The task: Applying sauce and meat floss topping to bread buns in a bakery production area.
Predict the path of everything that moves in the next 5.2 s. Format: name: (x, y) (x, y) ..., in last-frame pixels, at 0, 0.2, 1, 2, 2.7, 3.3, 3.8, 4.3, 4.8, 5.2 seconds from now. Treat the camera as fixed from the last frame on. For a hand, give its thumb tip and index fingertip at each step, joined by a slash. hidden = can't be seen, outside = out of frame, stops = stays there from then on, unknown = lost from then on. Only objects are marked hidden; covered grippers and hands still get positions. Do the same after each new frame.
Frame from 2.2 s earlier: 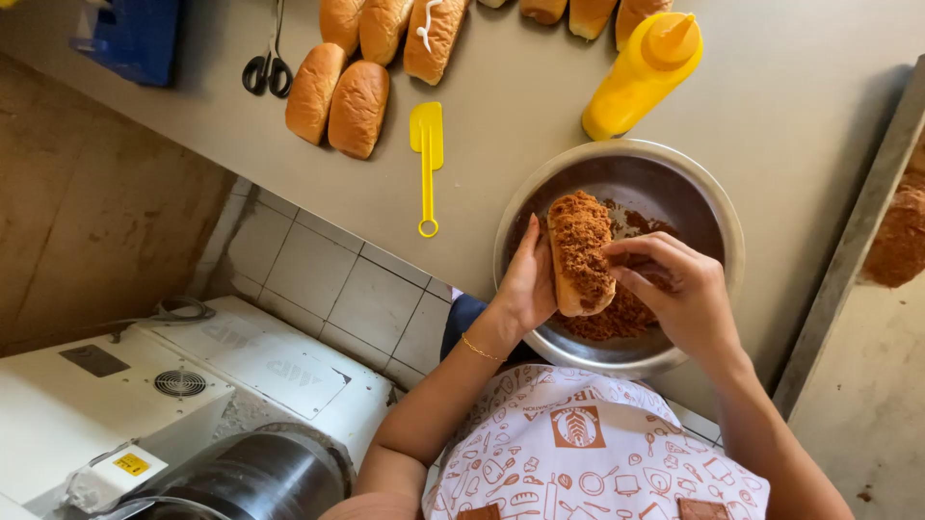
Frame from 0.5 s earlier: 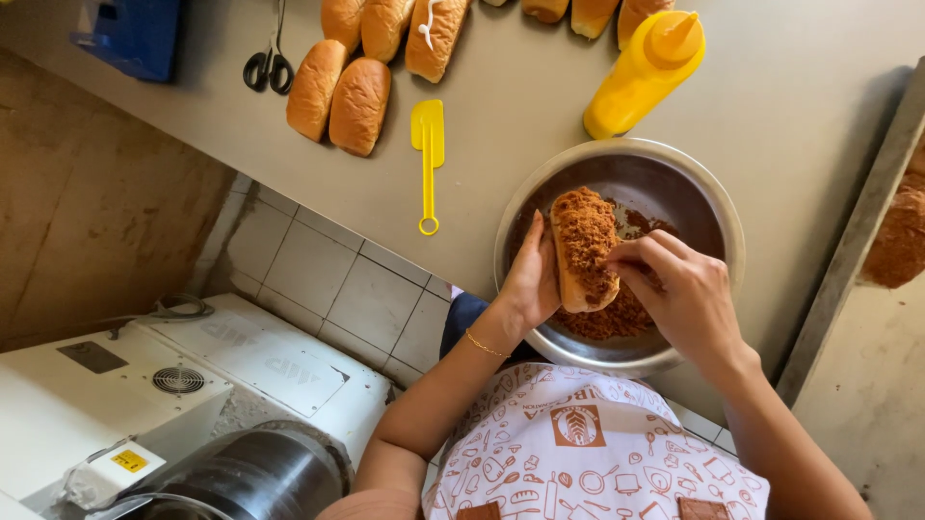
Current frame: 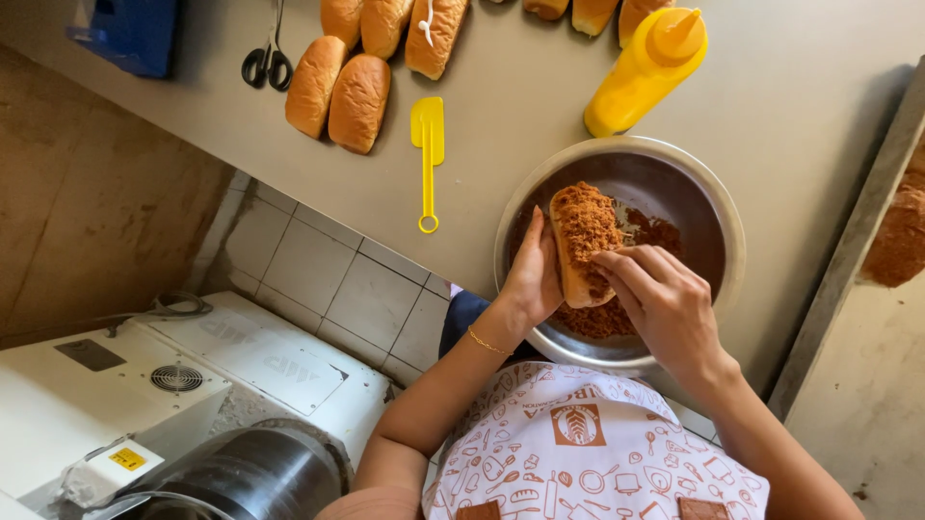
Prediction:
floss-coated bread bun: (585, 244) (584, 243) (583, 243) (590, 248) (587, 248) (595, 257) (599, 266) (602, 271) stops
left hand: (534, 208)/(573, 207) (533, 205)/(572, 203) (530, 204)/(568, 203) (538, 203)/(575, 203) (537, 205)/(576, 207) (547, 202)/(581, 207) (554, 209)/(591, 205) (565, 218)/(604, 209) (569, 213)/(618, 212) (563, 207)/(608, 217)
right hand: (612, 269)/(597, 257) (611, 278)/(587, 261) (611, 272)/(596, 265) (581, 269)/(631, 212) (589, 287)/(644, 215) (601, 263)/(656, 199) (619, 243)/(655, 192) (630, 219)/(647, 168) (610, 224)/(635, 151) (603, 230)/(641, 155)

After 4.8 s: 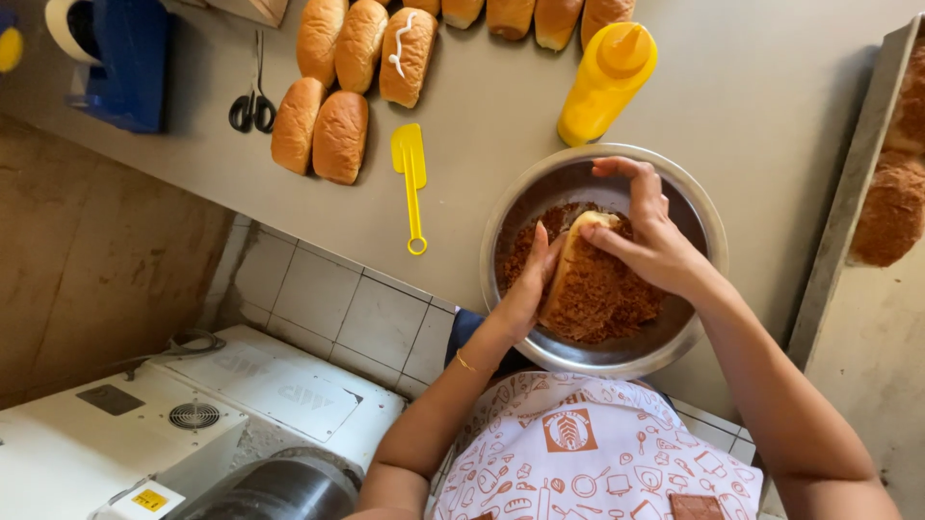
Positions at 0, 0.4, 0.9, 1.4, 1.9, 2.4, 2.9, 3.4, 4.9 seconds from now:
floss-coated bread bun: (582, 274) (586, 272) (580, 263) (576, 257) (574, 257) (576, 264) (578, 253) (603, 226) (615, 258)
left hand: (543, 222)/(593, 217) (539, 217)/(586, 223) (529, 214)/(574, 216) (527, 213)/(568, 214) (519, 211)/(568, 213) (522, 217)/(564, 216) (513, 216)/(556, 206) (530, 215)/(564, 181) (580, 246)/(613, 252)
right hand: (583, 230)/(601, 159) (577, 237)/(606, 162) (561, 286)/(591, 201) (552, 296)/(575, 215) (551, 325)/(583, 225) (574, 290)/(611, 202) (631, 257)/(653, 196) (599, 291)/(690, 233) (598, 319)/(583, 271)

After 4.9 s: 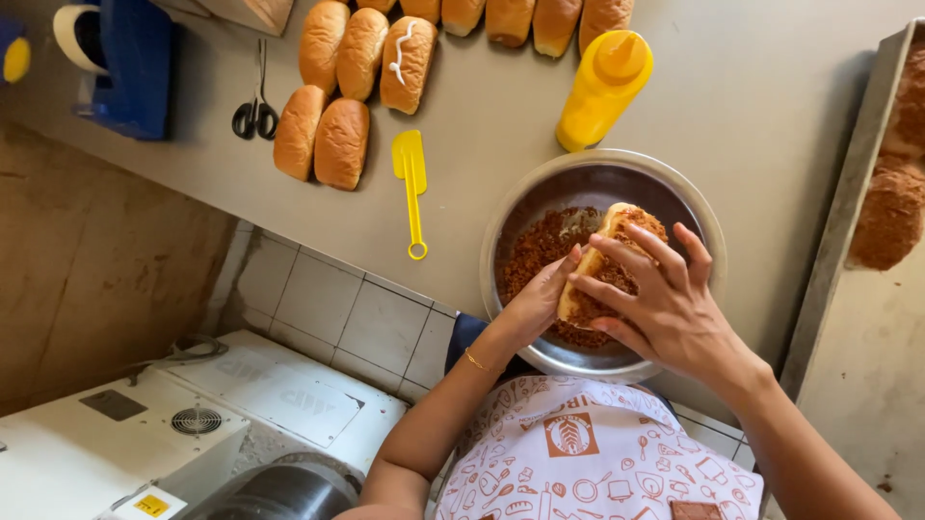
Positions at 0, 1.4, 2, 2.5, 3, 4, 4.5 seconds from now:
floss-coated bread bun: (608, 264) (598, 256) (600, 256) (579, 252) (630, 265) outside outside
left hand: (573, 253)/(608, 257) (556, 241)/(597, 249) (563, 270)/(570, 231) (557, 245)/(556, 219) (565, 284)/(583, 220) (904, 353)/(906, 307) (888, 331)/(897, 292)
right hand: (592, 325)/(576, 278) (574, 354)/(561, 293) (583, 326)/(686, 269) (583, 314)/(673, 267) (617, 327)/(726, 292) (854, 389)/outside (859, 354)/outside

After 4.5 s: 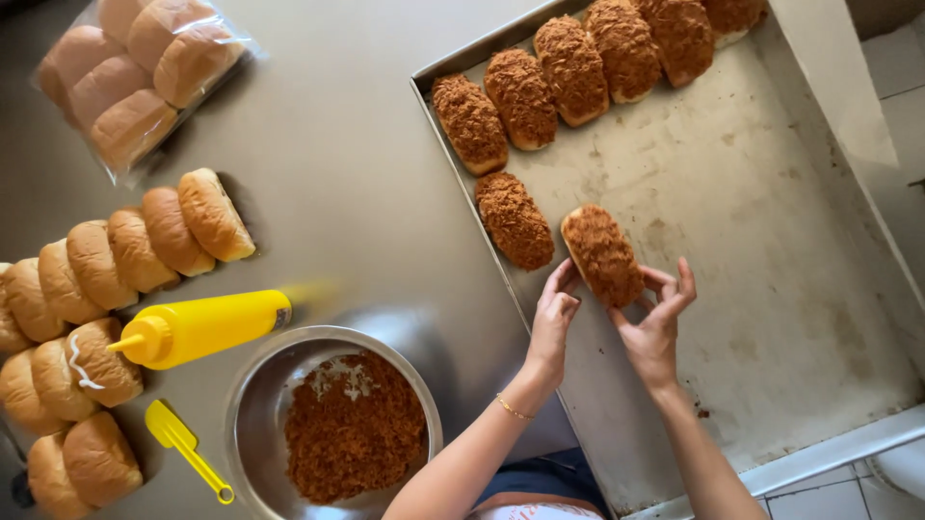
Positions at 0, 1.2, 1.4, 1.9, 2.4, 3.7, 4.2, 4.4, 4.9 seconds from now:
floss-coated bread bun: (603, 257) (563, 195) (560, 196) (545, 192) hidden hidden hidden hidden hidden
bread bun with white sauce: (104, 363) (104, 363) (104, 363) (104, 363) (104, 363) (164, 342) (221, 512) outside outside
yellow plastic spatula: (185, 446) (185, 446) (185, 446) (185, 446) (185, 446) (185, 446) (185, 446) (283, 383) (238, 421)
left hand: (576, 304)/(572, 256) (573, 321)/(547, 281) (572, 321)/(548, 284) (409, 398)/(409, 371) (366, 437)/(285, 442) (161, 477)/(193, 423) outside/(193, 497) outside/(173, 514) outside
right hand: (607, 309)/(689, 260) (574, 253)/(642, 197) (571, 253)/(637, 196) (461, 369)/(448, 344) (401, 417)/(360, 393) (204, 352)/(245, 293) (269, 452)/(245, 418) (305, 409)/(272, 381) (257, 446)/(250, 434)

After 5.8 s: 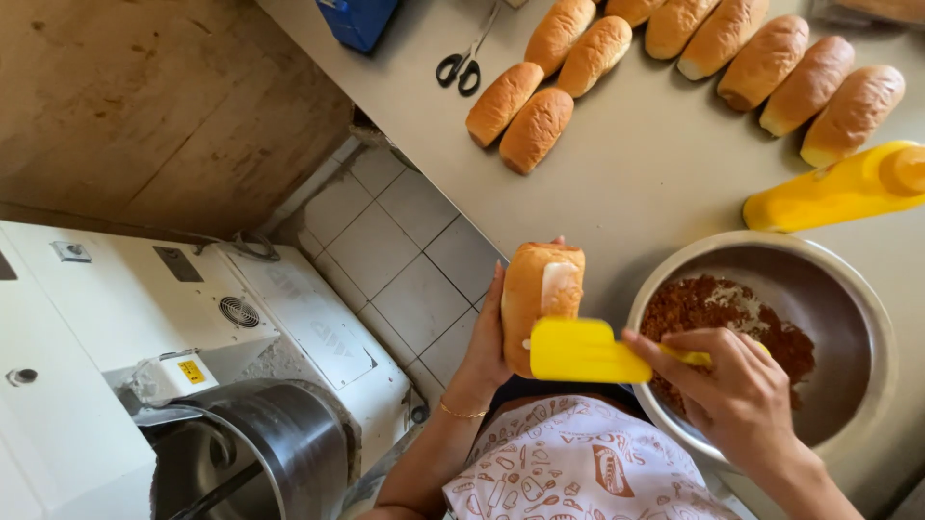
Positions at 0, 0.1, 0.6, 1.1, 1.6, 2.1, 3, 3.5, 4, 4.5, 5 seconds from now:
bread bun with white sauce: (542, 306) (540, 312) (540, 323) (520, 314) (536, 286) (535, 289) (533, 289) (538, 299) (536, 295) (537, 298) (537, 310)
yellow plastic spatula: (633, 355) (632, 338) (616, 328) (611, 353) (605, 363) (601, 300) (614, 319) (645, 298) (670, 279) (692, 256) (706, 262)
left hand: (501, 266)/(558, 251) (498, 272)/(554, 255) (493, 282)/(546, 252) (486, 269)/(534, 248) (502, 245)/(545, 255) (499, 249)/(547, 253) (515, 248)/(560, 259) (515, 253)/(557, 269) (521, 251)/(559, 264) (521, 251)/(559, 272) (523, 264)/(557, 285)
right hand: (663, 365)/(633, 341) (684, 344)/(650, 327) (647, 344)/(622, 309) (662, 358)/(621, 328) (643, 373)/(601, 350) (656, 319)/(611, 287) (625, 320)/(616, 293) (671, 309)/(636, 276) (688, 272)/(686, 250) (700, 241)/(703, 223) (733, 277)/(705, 248)

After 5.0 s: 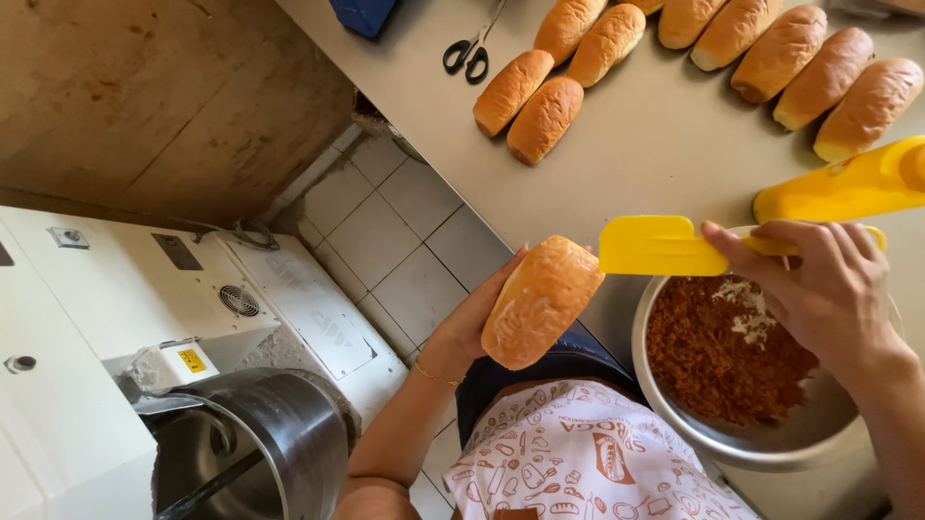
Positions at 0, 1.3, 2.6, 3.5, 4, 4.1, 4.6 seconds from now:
bread bun with white sauce: (542, 302) (532, 304) (519, 293) (519, 274) (583, 287) (599, 291) (589, 287)
yellow plastic spatula: (715, 246) (643, 291) (681, 264) (591, 229) (583, 219) stops
left hand: (525, 255)/(561, 274) (517, 255)/(564, 257) (511, 233)/(556, 263) (479, 234)/(533, 251) (559, 245)/(605, 264) (571, 248)/(620, 269) (560, 250)/(595, 258)
right hand: (742, 261)/(713, 232) (655, 295)/(624, 267) (727, 284)/(689, 253) (582, 254)/(580, 243) (724, 316)/(725, 292) (690, 312)/(699, 281) (652, 360)/(655, 322)

